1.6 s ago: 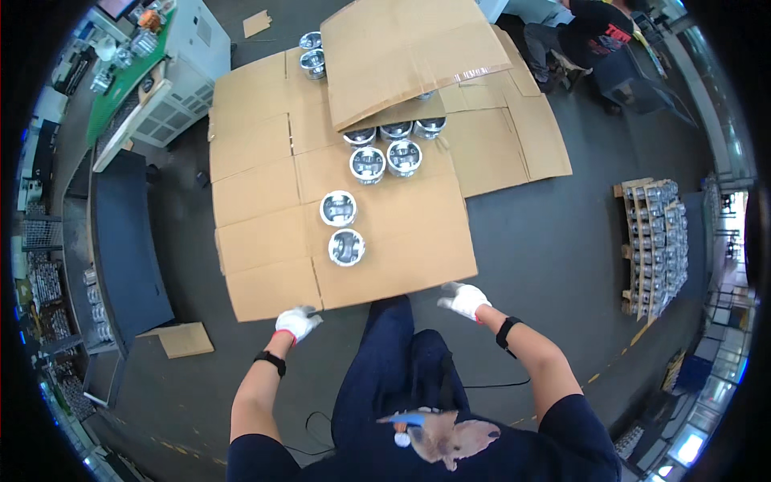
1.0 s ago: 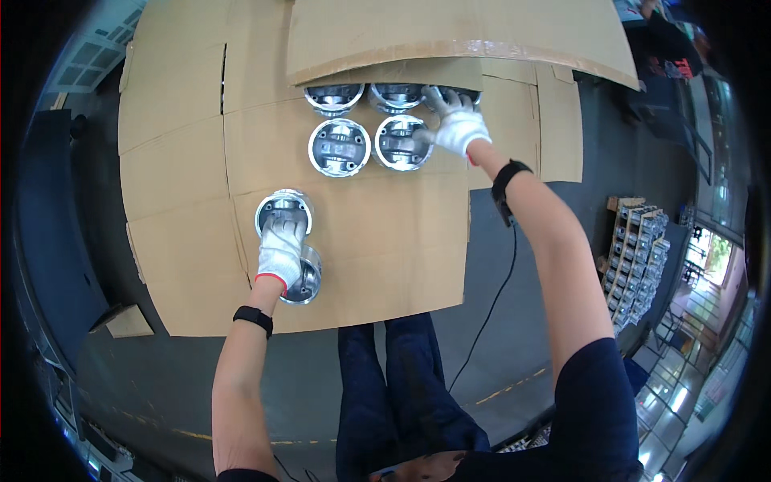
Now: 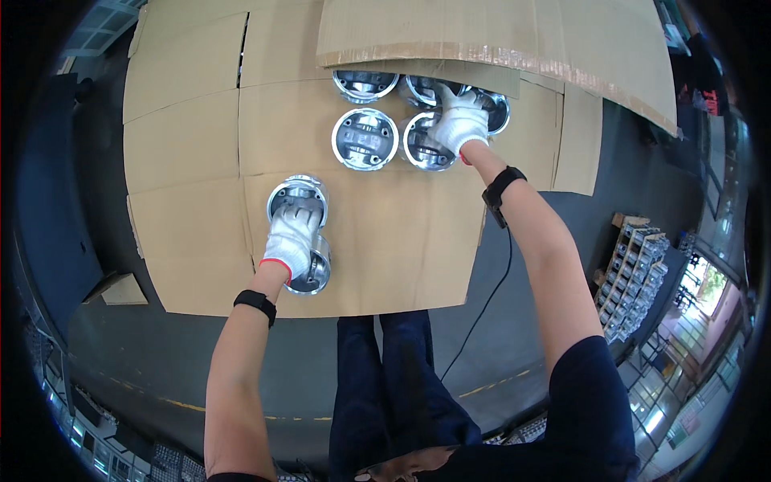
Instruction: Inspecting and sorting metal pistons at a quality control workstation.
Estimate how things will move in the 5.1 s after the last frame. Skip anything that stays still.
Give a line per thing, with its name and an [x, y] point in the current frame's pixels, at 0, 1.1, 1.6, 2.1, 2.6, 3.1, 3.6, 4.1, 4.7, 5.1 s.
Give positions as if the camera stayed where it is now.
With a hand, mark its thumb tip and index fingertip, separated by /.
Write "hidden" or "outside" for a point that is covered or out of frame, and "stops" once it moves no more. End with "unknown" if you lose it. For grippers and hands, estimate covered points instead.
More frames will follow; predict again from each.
shiny metal piston: [310, 268] [308, 260] [307, 391] [317, 454] [199, 452] [92, 424] hidden hidden hidden hidden
shiny metal piston: [429, 141] [462, 325] [490, 343] [396, 378] [254, 381] [151, 360] [136, 350] [64, 235] hidden hidden
shiny metal piston: [431, 92] [450, 283] [484, 307] [384, 352] [200, 337] [118, 330] [102, 311] [46, 171] hidden hidden
shiny metal piston: [488, 112] [495, 286] [531, 309] [448, 354] [235, 340] [139, 334] [135, 345] [55, 214] hidden hidden
left hand: [308, 243]/[313, 213] [344, 276]/[318, 251] [307, 393]/[295, 382] [307, 442]/[306, 437] [187, 449]/[195, 440] [83, 419]/[92, 413] unknown
right hand: [438, 123]/[443, 86] [467, 313]/[464, 287] [482, 334]/[489, 306] [398, 365]/[407, 335] [222, 354]/[222, 323] [150, 350]/[136, 325] [130, 344]/[129, 313] [60, 225]/[69, 183] unknown

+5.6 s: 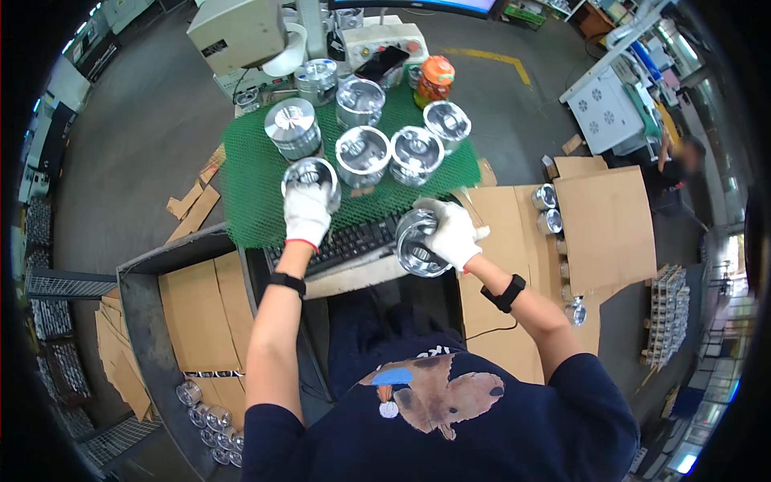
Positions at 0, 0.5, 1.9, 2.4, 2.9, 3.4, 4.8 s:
shiny metal piston: [424, 241] [487, 318] [246, 260] [420, 195] [327, 120] [308, 132] [303, 127]
shiny metal piston: [293, 128] [293, 128] [293, 128] [297, 129] [240, 200] [224, 335] [218, 269]
left hand: [331, 201]/[323, 192] [335, 205]/[322, 178] [246, 319]/[223, 293] [275, 143]/[283, 145] [233, 218]/[243, 206] [222, 346]/[231, 337] [216, 281]/[225, 270]
right hand: [429, 230]/[420, 208] [485, 306]/[490, 290] [271, 319]/[259, 277] [421, 191]/[417, 168] [349, 99]/[348, 102] [309, 117]/[319, 116] [335, 266]/[333, 245]

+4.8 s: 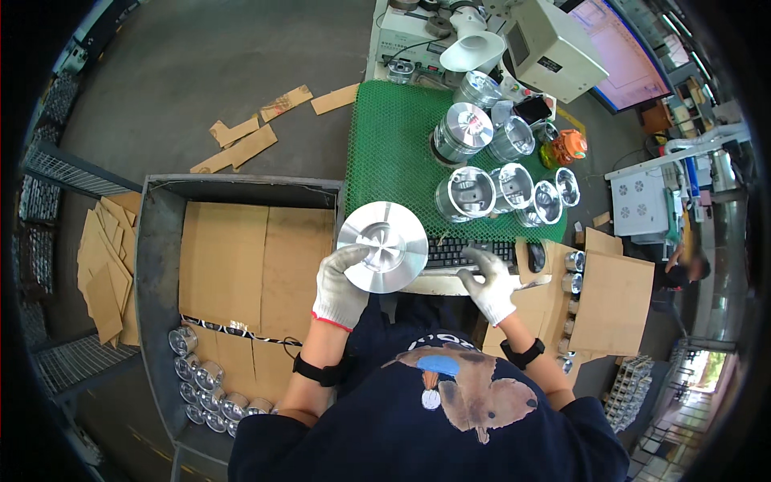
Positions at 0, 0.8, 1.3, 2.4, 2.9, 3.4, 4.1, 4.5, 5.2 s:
shiny metal piston: [466, 194] [466, 194] [466, 194] [466, 200] [338, 304] [407, 185] [540, 224] [468, 147] [457, 139]
shiny metal piston: [463, 133] [463, 133] [463, 133] [463, 133] [463, 133] [463, 133] [453, 139] [387, 246] [340, 283]
shiny metal piston: [382, 247] [382, 264] [391, 126] [396, 96] stops
left hand: [357, 255]/[368, 245] [344, 265]/[366, 243] [322, 300]/[325, 291] [357, 246]/[367, 245] [303, 245]/[347, 247] [398, 214]/[377, 178] [448, 143]/[434, 136] [375, 251]/[359, 230] [328, 297]/[316, 272]
right hand: [463, 275]/[468, 256] [426, 222]/[396, 228] [372, 145]/[380, 134] [464, 215]/[462, 208] [368, 320]/[359, 298] [454, 181]/[413, 212] [563, 214]/[551, 205] [479, 132]/[479, 133] [462, 128]/[475, 117]

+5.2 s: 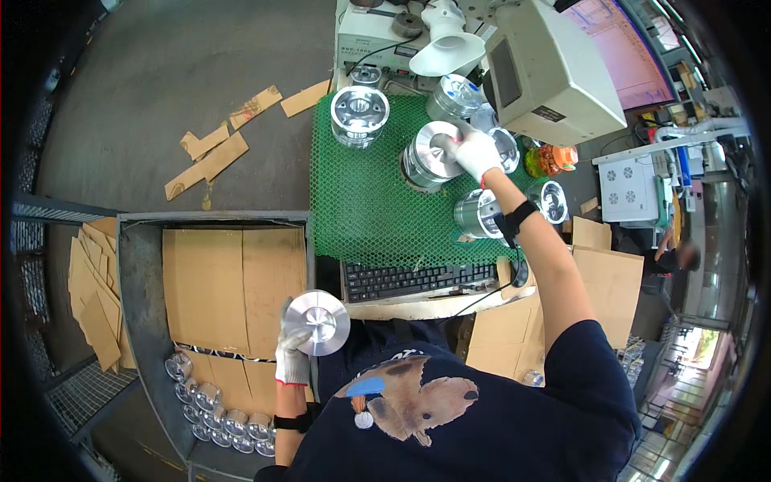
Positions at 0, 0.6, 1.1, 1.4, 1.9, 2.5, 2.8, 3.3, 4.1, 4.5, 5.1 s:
shiny metal piston: [316, 323] [328, 315] [342, 330] [361, 304] [356, 338] [358, 171] stops
shiny metal piston: [481, 213] [481, 213] [481, 213] [481, 213] [481, 213] [481, 213] [481, 213] [481, 213] [316, 358] [335, 298] [478, 290]
left hand: [306, 336]/[292, 306] [313, 322]/[315, 306] [316, 329]/[324, 317] [328, 326]/[338, 311] [326, 333]/[340, 316] [304, 334]/[310, 322] [295, 313]/[305, 304] [348, 269]/[358, 266] [278, 286]/[316, 284] [261, 313]/[288, 279] [395, 185]/[393, 181]
right hand: [438, 145]/[453, 128] [410, 180]/[433, 136] [414, 283]/[420, 259] [417, 290]/[416, 270] [412, 283]/[366, 285] [347, 196]/[348, 182] [341, 174]/[352, 159] [485, 245]/[491, 227] [345, 376]/[328, 346] [389, 252]/[361, 244] [499, 284]/[484, 273]

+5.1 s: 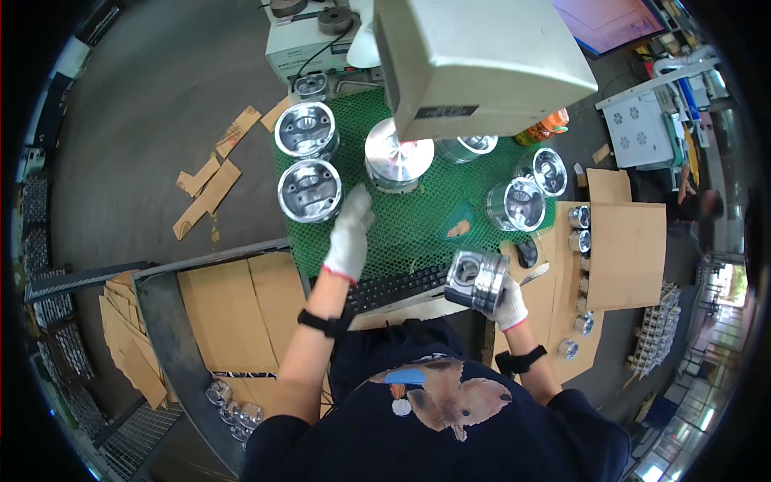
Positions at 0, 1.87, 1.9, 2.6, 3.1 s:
shiny metal piston: [399, 154] [323, 346] [323, 345] [352, 354] [364, 269]
shiny metal piston: [477, 282] [388, 154] [387, 155] stops
left hand: [359, 197]/[362, 188] [317, 352]/[316, 333] [317, 351]/[315, 333] [338, 350]/[351, 326] [355, 292]/[380, 286]
right hand: [498, 272]/[482, 261] [373, 177]/[384, 130] [373, 182]/[386, 136] [381, 313]/[358, 314] [371, 289]/[371, 270]

